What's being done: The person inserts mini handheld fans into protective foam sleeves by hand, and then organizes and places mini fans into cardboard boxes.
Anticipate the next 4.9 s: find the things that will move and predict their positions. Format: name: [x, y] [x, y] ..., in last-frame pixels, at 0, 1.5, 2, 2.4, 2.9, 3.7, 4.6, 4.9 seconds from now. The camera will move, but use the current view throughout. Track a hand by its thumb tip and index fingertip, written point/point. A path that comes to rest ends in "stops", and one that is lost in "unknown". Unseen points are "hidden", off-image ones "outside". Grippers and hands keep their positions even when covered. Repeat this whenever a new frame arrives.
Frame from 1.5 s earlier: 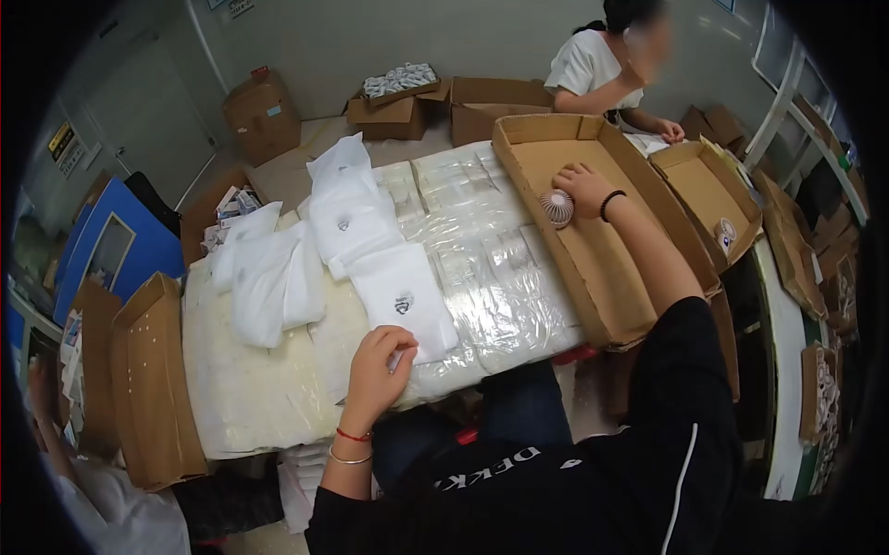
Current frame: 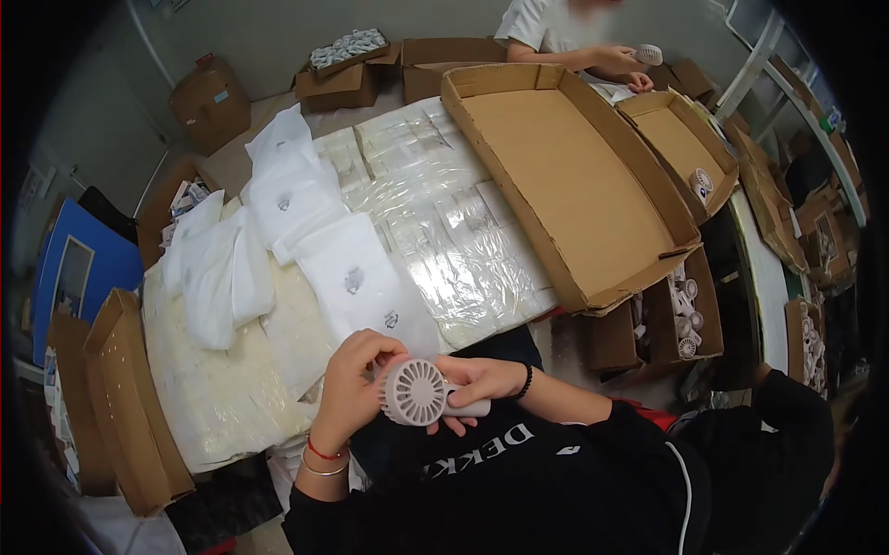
pale pink mini handheld fan: [428, 395] [316, 337] [128, 440] [142, 431] [142, 431] hidden hidden hidden
white foam sleeve: [389, 323] [296, 318] [128, 440] [142, 431] [142, 431] hidden hidden hidden
left hand: [404, 361]/[398, 357] [345, 375]/[322, 357] [157, 409]/[151, 407] [171, 396]/[167, 395] [281, 357]/[278, 349] [401, 358]/[404, 351] [410, 349]/[410, 344] [410, 346]/[408, 341]
right hand: [446, 402]/[402, 363] [454, 413]/[410, 382] [517, 320]/[517, 310] [471, 331]/[476, 301] [471, 321]/[478, 289] unknown

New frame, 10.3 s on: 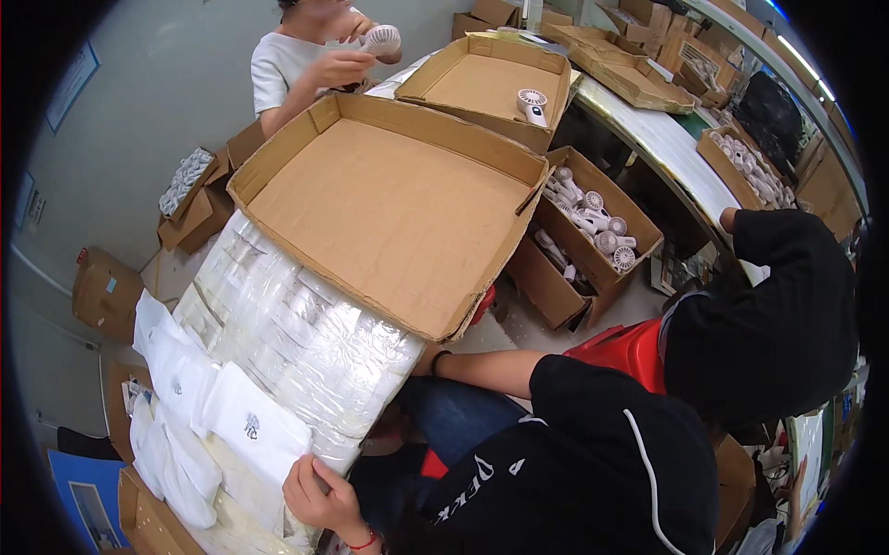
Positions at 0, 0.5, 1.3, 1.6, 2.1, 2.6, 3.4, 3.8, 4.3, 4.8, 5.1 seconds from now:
pale pink mini handheld fan: [372, 43] [372, 43] [361, 212] [354, 328] [336, 526] [348, 536] [332, 504] [318, 500] [291, 509] hidden outside
white foam sleeve: [254, 426] [254, 426] [254, 426] [254, 426] [253, 434] [269, 451] [279, 478] [289, 488] [290, 492] outside outside
left hand: [310, 463]/[307, 460] [309, 463]/[306, 458] [279, 481]/[271, 476] [281, 475]/[273, 472] [276, 470]/[269, 470] [301, 471]/[298, 471] [342, 497]/[335, 499] [361, 482]/[353, 487] [399, 490]/[363, 473] outside [280, 500]/[270, 493]

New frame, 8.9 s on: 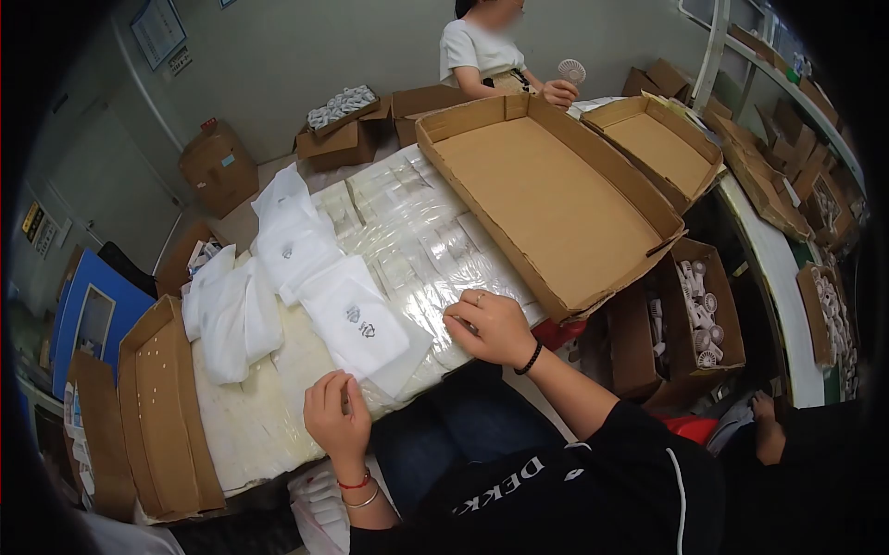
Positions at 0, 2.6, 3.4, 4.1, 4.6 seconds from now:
pale pink mini handheld fan: [569, 76] [569, 76] [529, 176] [558, 191] [447, 463]
right hand: [453, 320]/[455, 318] [455, 320]/[457, 317] [554, 181]/[527, 163] [572, 216]/[561, 188] [473, 466]/[457, 450]

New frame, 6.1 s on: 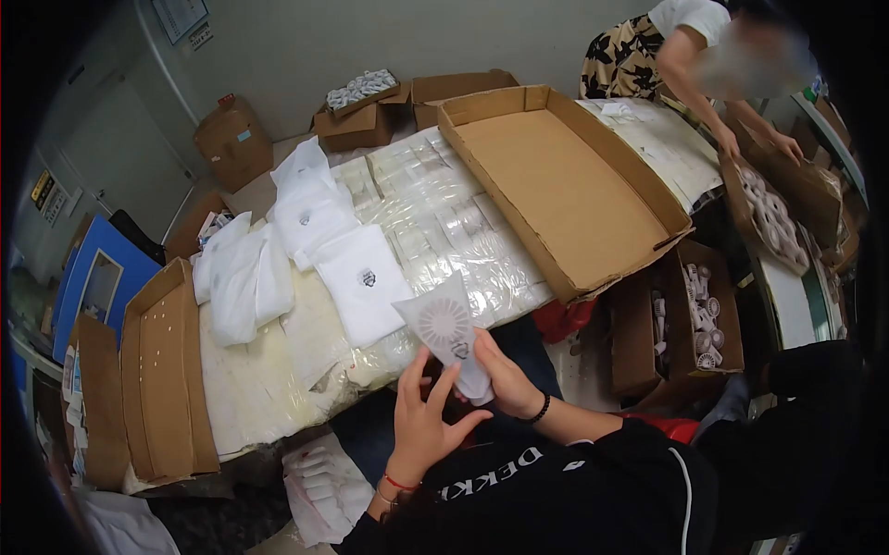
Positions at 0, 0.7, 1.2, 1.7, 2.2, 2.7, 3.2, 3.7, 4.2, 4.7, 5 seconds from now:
pale pink mini handheld fan: [453, 341] [173, 360] [173, 360] hidden hidden hidden hidden hidden hidden hidden hidden
white foam sleeve: [447, 333] [173, 360] [173, 360] hidden hidden hidden hidden hidden hidden hidden hidden
large shallow cardboard tray: [561, 189] [561, 189] [561, 189] [561, 189] [561, 189] [561, 189] [561, 189] [561, 189] [561, 189] [568, 191] [515, 176]
left hand: [480, 405]/[465, 375] [290, 361]/[272, 340] [357, 356]/[353, 347] [357, 356]/[352, 347] [356, 355]/[352, 347] [355, 355]/[351, 347] [350, 366]/[349, 359] [495, 339]/[500, 330] [506, 324]/[506, 318] [561, 303]/[572, 285] [461, 251]/[471, 233]
right hand: [476, 344]/[449, 336] [469, 386]/[460, 381] [479, 281]/[484, 277] stops

